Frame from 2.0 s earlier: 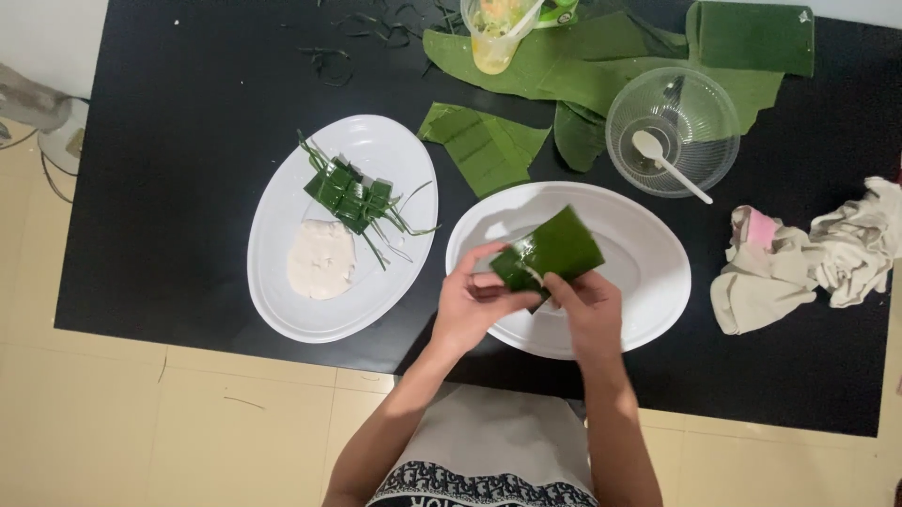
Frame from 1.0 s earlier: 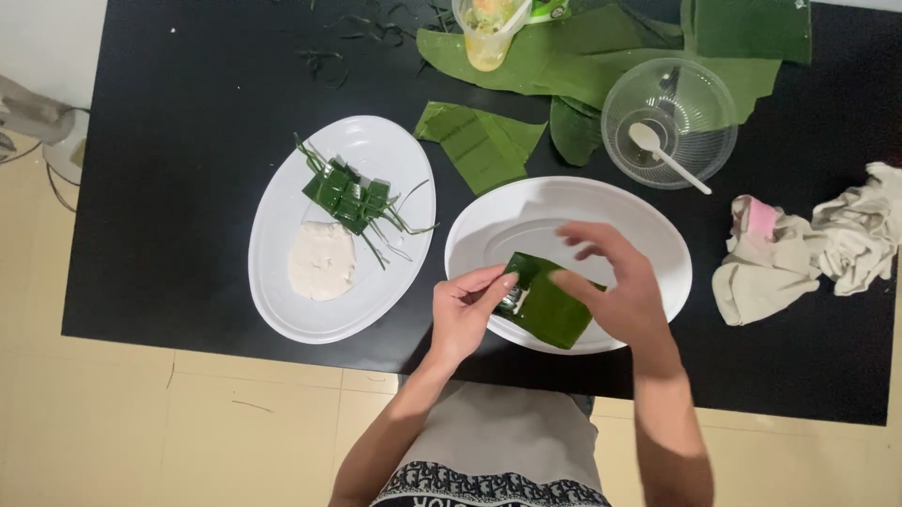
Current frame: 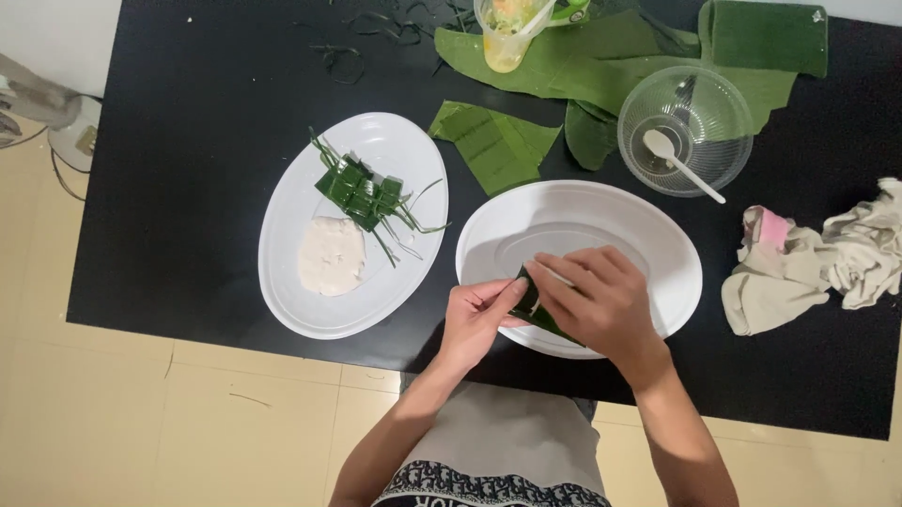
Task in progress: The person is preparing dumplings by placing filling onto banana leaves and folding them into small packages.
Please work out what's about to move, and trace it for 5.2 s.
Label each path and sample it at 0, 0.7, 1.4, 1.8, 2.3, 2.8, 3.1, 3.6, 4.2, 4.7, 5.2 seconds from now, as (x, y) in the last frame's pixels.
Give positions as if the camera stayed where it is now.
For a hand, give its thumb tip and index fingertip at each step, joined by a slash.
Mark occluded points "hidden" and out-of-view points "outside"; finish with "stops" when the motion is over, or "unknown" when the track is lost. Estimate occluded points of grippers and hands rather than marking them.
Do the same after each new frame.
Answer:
folded banana leaf dumpling packet: (537, 306) (554, 318) (526, 299) (518, 290) (521, 291) (525, 291) (541, 314) (540, 288) (524, 307) (532, 324) (530, 307)
left hand: (520, 290)/(524, 282) (526, 291)/(533, 281) (498, 267)/(508, 277) (489, 257)/(499, 263) (488, 252)/(496, 269) (490, 251)/(499, 273) (518, 273)/(523, 287) (492, 256)/(526, 254) (517, 283)/(511, 271) (523, 300)/(525, 279) (522, 295)/(526, 283)
right hand: (538, 274)/(525, 270) (539, 293)/(542, 274) (550, 291)/(541, 293) (557, 301)/(547, 301) (561, 301)/(562, 280) (568, 309)/(575, 310) (582, 295)/(556, 275) (562, 266)/(561, 268) (545, 291)/(545, 281) (551, 298)/(549, 286) (556, 292)/(546, 287)

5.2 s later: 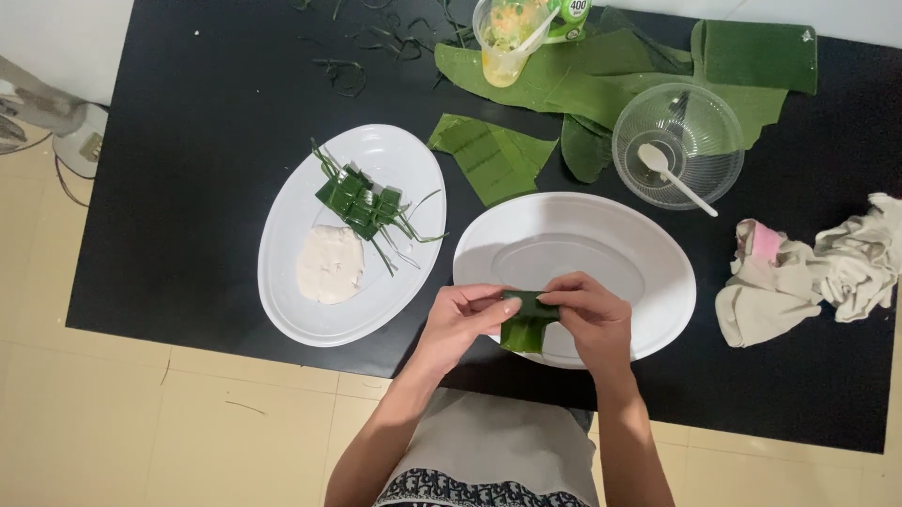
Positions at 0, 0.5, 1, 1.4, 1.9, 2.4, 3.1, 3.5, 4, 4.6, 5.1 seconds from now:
folded banana leaf dumpling packet: (526, 318) (519, 308) (518, 312) (517, 306) (519, 302) (506, 296) (506, 287) (507, 283) (498, 277) (436, 267) (370, 257)
left hand: (518, 306)/(522, 295) (510, 295)/(510, 278) (511, 315)/(512, 282) (514, 309)/(514, 290) (508, 303)/(513, 283) (496, 302)/(496, 276) (502, 293)/(497, 279) (490, 278)/(500, 279) (493, 291)/(495, 282) (437, 269)/(434, 256) (366, 261)/(379, 251)
right hand: (551, 304)/(541, 298) (541, 305)/(546, 292) (535, 312)/(544, 289) (531, 304)/(532, 286) (538, 299)/(532, 288) (519, 306)/(519, 282) (519, 302)/(521, 285) (513, 300)/(519, 288) (505, 297)/(510, 290) (456, 269)/(460, 264) (371, 93)/(359, 84)

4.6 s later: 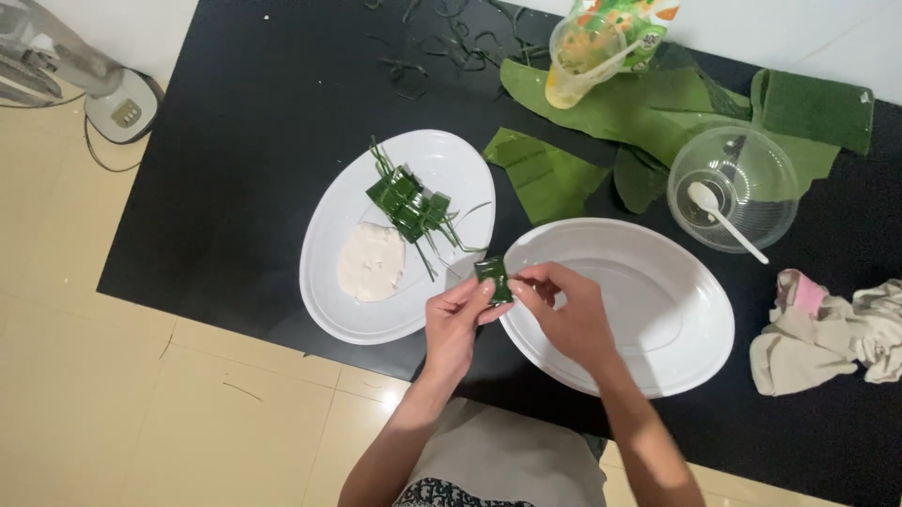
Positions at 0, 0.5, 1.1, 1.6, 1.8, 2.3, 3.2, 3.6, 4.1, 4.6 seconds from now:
folded banana leaf dumpling packet: (493, 280) (427, 262) (391, 245) (442, 268) (493, 284) (562, 303) (563, 294) (571, 309) (570, 335) (569, 362)
thin banana leaf tying strip: (406, 76) (406, 76) (416, 51) (465, 190) (486, 252) (526, 285) (564, 307) (544, 302) hidden hidden
left hand: (495, 282)/(491, 269) (424, 265)/(436, 257) (383, 243)/(401, 240) (434, 269)/(443, 254) (487, 281)/(497, 257) (565, 291)/(569, 282) (558, 291)/(563, 302) (565, 305)/(571, 324) (555, 325)/(536, 359) (562, 343)/(556, 365)
right hand: (516, 285)/(518, 280) (440, 99)/(429, 89) (423, 32)/(422, 44) (500, 82)/(513, 101) (520, 221)/(526, 228) (571, 298)/(563, 300) (597, 329)/(599, 333) (579, 303)/(578, 298) (579, 322)/(566, 330) (582, 344)/(571, 345)

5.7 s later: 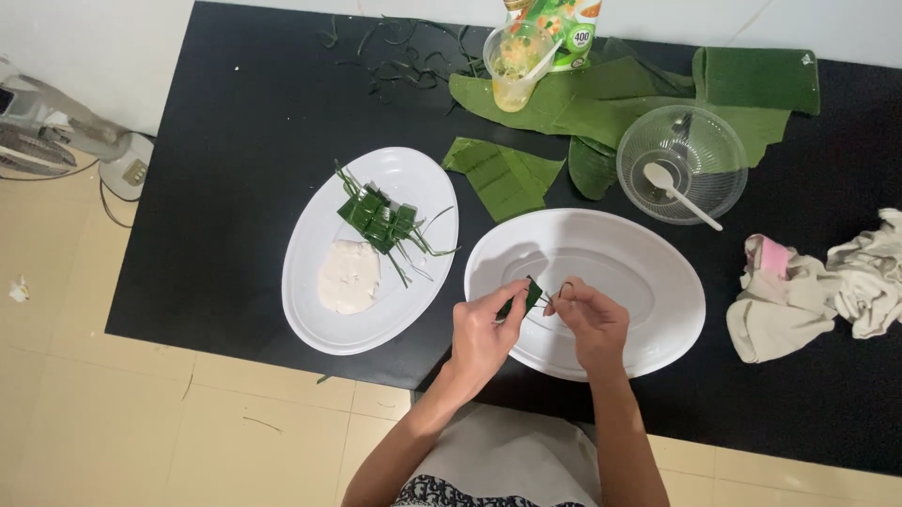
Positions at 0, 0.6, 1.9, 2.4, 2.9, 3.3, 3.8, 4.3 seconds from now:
folded banana leaf dumpling packet: (524, 296) (524, 296) (531, 294) (517, 293) (510, 282) (500, 283) (500, 283) (481, 286)
thin banana leaf tying strip: (545, 299) (539, 301) (531, 300) (519, 294) (517, 289) (503, 289) (502, 289) (482, 291)
left hand: (520, 294)/(528, 282) (522, 295)/(529, 284) (512, 276)/(522, 280) (486, 261)/(502, 269) (471, 254)/(486, 260) (465, 256)/(484, 258) (456, 259)/(478, 261) (440, 262)/(458, 261)
right hand: (557, 301)/(555, 303) (542, 300)/(545, 308) (538, 317)/(530, 318) (543, 313)/(540, 317) (543, 303)/(544, 303) (517, 308)/(514, 313) (521, 311)/(524, 311) (498, 315)/(503, 314)

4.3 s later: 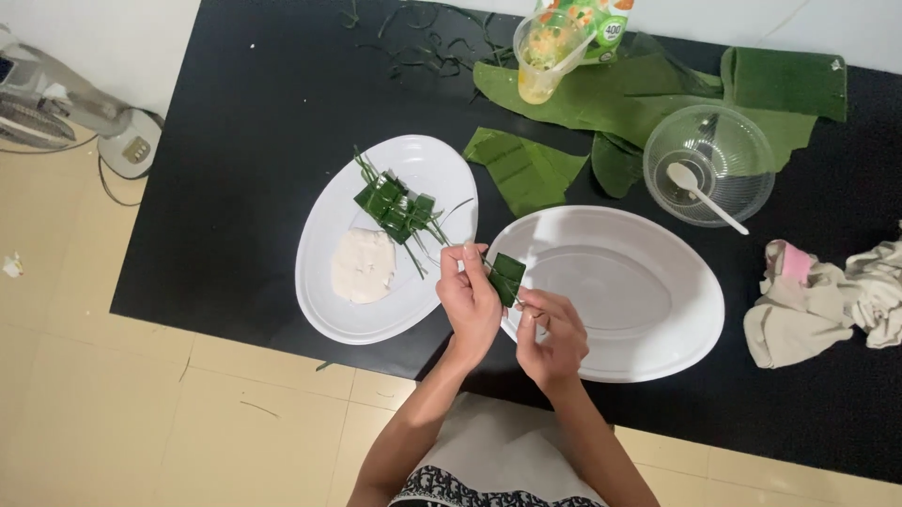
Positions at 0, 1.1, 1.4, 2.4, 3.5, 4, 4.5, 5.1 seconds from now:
folded banana leaf dumpling packet: (506, 279) (389, 209) stops
thin banana leaf tying strip: (507, 284) (389, 213) (388, 208) hidden hidden hidden hidden hidden
rectangular banana leaf piece: (520, 172) (520, 172) (520, 172) (520, 172) (520, 172) (520, 172) (526, 169) (540, 129)
left hand: (464, 253)/(482, 253) (363, 173)/(364, 187) (365, 173)/(362, 182) (242, 231)/(317, 259) (537, 275)/(532, 214) (499, 166)/(477, 149) (472, 137)/(487, 139) (535, 95)/(549, 79)
right hand: (525, 309)/(531, 309) (412, 218)/(413, 226) (409, 221)/(409, 226) (417, 253)/(430, 240) (554, 284)/(516, 224) (727, 336)/(683, 267) (723, 334)/(666, 294) (626, 278)/(630, 261)

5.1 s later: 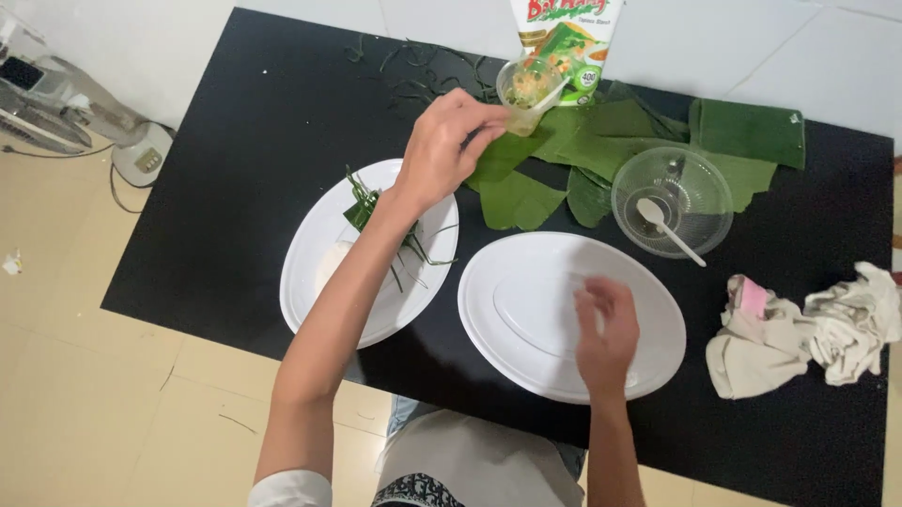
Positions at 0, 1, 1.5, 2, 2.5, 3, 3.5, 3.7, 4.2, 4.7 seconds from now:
rectangular banana leaf piece: (505, 155) (549, 244) (554, 275) (541, 271) (526, 274) (522, 275) (521, 281) (530, 285) (504, 286) (564, 283)
left hand: (500, 126)/(512, 112) (495, 227)/(497, 236) (483, 247)/(511, 263) (495, 248)/(501, 250) (510, 256)/(506, 265) (511, 255)/(505, 257) (514, 255)/(504, 257) (502, 252)/(496, 252) (528, 284)/(499, 251) (463, 251)/(474, 237)
right hand: (583, 296)/(588, 281) (582, 242)/(582, 251) (586, 284)/(582, 287) (569, 291)/(567, 296) (555, 290)/(552, 300) (552, 291)/(548, 305) (544, 290)/(541, 299) (558, 294)/(557, 299) (526, 298)/(501, 283) (584, 295)/(580, 281)

